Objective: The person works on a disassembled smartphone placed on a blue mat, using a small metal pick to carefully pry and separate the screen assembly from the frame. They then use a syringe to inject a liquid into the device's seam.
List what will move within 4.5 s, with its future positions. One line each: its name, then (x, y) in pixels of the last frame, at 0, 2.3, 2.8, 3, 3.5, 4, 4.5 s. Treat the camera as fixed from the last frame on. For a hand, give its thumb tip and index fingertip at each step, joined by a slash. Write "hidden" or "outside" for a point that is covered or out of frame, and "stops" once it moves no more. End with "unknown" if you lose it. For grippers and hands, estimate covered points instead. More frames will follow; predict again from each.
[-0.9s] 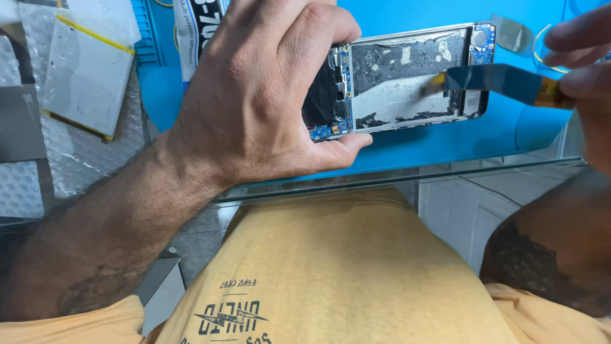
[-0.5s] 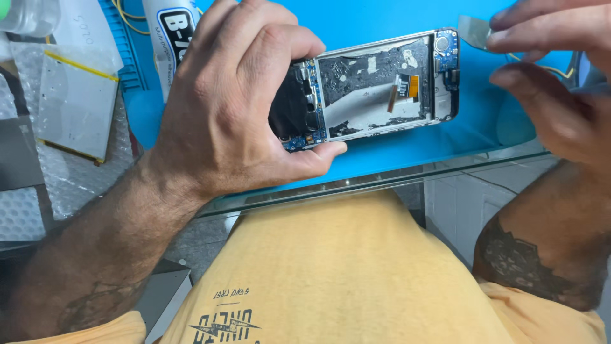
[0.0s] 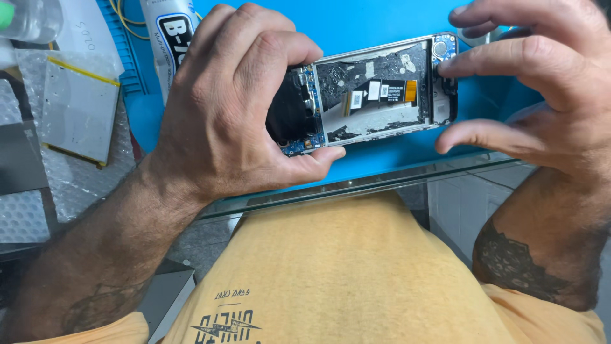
smartphone frame with circuit boards: (358, 97) hidden hidden hidden (530, 76) (559, 78) (569, 44)
screen assembly with flex cable: (377, 94) (338, 114) (351, 91) (351, 85) (331, 114) (345, 111) (346, 122)
left hand: (340, 142)/(306, 63) (305, 139)/(300, 102) (323, 124)/(313, 65) (324, 127)/(311, 52) (313, 147)/(306, 101) (330, 156)/(313, 92) (334, 161)/(319, 111)
right hand: (438, 162)/(455, 63) (480, 94)/(449, 82) unknown

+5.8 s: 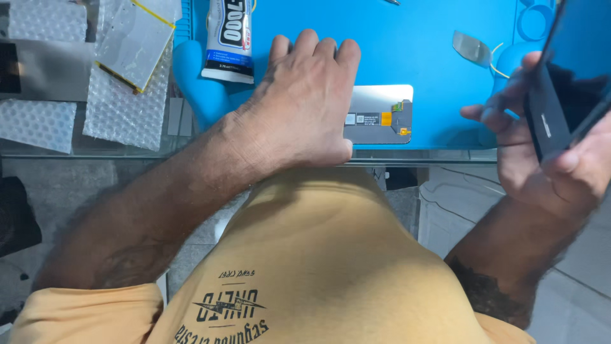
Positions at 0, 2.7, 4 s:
smartphone frame with circuit boards: (576, 76) hidden (264, 85)
screen assembly with flex cable: (358, 115) (50, 113) (56, 179)
silver battery with yellow edges: (135, 44) (135, 44) (71, 44)
left hand: (344, 143)/(343, 84) (8, 124)/(13, 115) (19, 202)/(16, 192)

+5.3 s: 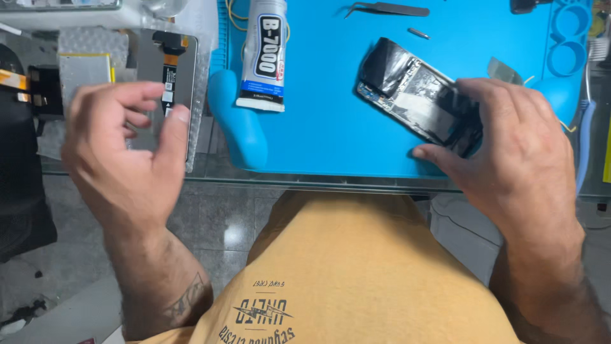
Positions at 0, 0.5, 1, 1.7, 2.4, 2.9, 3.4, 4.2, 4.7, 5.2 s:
smartphone frame with circuit boards: (422, 98) (404, 107) (411, 110) (391, 140) (386, 114) (387, 112) (376, 113) (344, 92) (313, 68) (313, 74)
small metal pick: (418, 33) (418, 33) (418, 33) (418, 33) (418, 33) (418, 33) (425, 74) (434, 131) (318, 106) (340, 126)
right hand: (419, 162)/(466, 91) (419, 155)/(463, 117) (421, 158)/(477, 128) (444, 182)/(439, 151) (547, 112)/(532, 109) (466, 76)/(473, 70) unknown

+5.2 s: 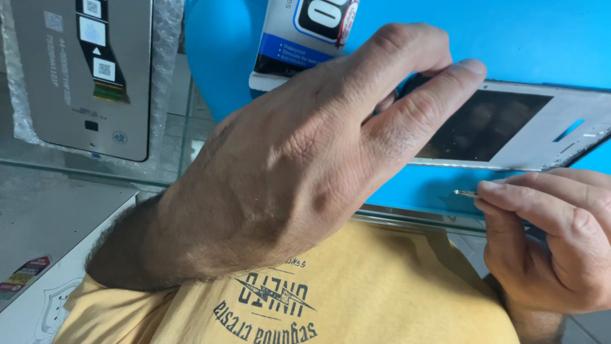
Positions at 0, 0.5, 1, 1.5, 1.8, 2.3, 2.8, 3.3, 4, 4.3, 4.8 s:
smartphone frame with circuit boards: (511, 126) (544, 121) (553, 112) (558, 73) (574, 68) (574, 63) (541, 65) (544, 97) (507, 116) stops
small metal pick: (472, 194) (455, 182) (435, 174) (419, 157) (421, 163) (418, 171) (403, 165) (433, 188) (488, 231) (474, 244) outside
left hand: (418, 118)/(459, 67) (308, 64)/(311, 40) (304, 71)/(306, 49) (302, 73)/(303, 51) (301, 75)/(302, 53) (293, 72)/(292, 52) (282, 76)/(279, 56) (341, 136)/(343, 106) (439, 252)/(451, 188) (483, 254)/(444, 248) (475, 218)/(447, 135)
right hand: (488, 188)/(494, 194) (475, 170)/(479, 178) (462, 164)/(462, 167) (460, 142)/(445, 152) (464, 139)/(447, 155) (460, 146)/(440, 158) (441, 147)/(424, 153) (447, 147)/(427, 150) (484, 210)/(501, 216) (453, 237)/(479, 229) (610, 102)/outside

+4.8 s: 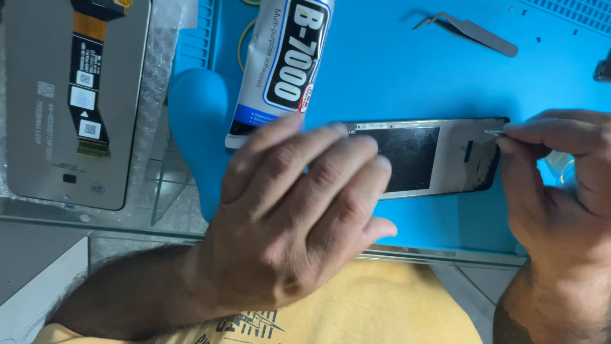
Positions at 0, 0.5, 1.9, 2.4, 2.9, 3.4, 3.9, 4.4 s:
smartphone frame with circuit boards: (420, 159) (416, 153) (402, 146) (394, 149) (391, 150) (383, 146) (370, 146) (369, 145)
small metal pick: (498, 133) (468, 132) (456, 119) (441, 120) (433, 121) (426, 119) (406, 117) hidden
left hand: (410, 240)/(378, 177) (412, 192)/(384, 107) (387, 139)/(390, 104) (390, 136)/(390, 108) (384, 127)/(382, 103) (379, 134)/(375, 111) (380, 137)/(372, 109) (387, 139)/(390, 90)
right hand: (503, 146)/(519, 136) (477, 124)/(486, 133) (476, 109)/(470, 120) (457, 112)/(452, 121) (455, 114)/(442, 122) (455, 111)/(440, 122) (437, 107)/(425, 120) (441, 99)/(435, 122)

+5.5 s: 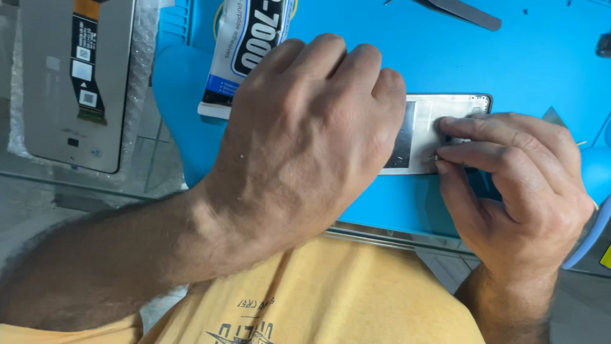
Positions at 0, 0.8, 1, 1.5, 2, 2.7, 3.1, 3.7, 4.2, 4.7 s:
smartphone frame with circuit boards: (406, 136) (432, 137) (422, 133) (388, 131) (392, 129) (393, 126) (391, 128) (394, 127) (395, 128) (394, 135)
small metal pick: (436, 157) (443, 158) (513, 140) (507, 101) (495, 106) (495, 111) (497, 111) (496, 92) (495, 109) (488, 100)
left hand: (355, 85)/(357, 123) (402, 70)/(391, 95) (416, 173)/(380, 124) (379, 190)/(362, 91) (390, 187)/(364, 94) (391, 180)/(365, 94) (384, 191)/(364, 94) (387, 194)/(365, 97) (387, 187)/(367, 96) (378, 203)/(367, 106)
right hand: (450, 145)/(447, 158) (459, 151)/(462, 160) (526, 134)/(528, 146) (529, 98)/(533, 112) (511, 104)/(519, 121) (507, 112)/(527, 133) (509, 113)/(523, 129) (508, 87)/(513, 110) (519, 119)/(522, 124) (511, 99)/(505, 107)

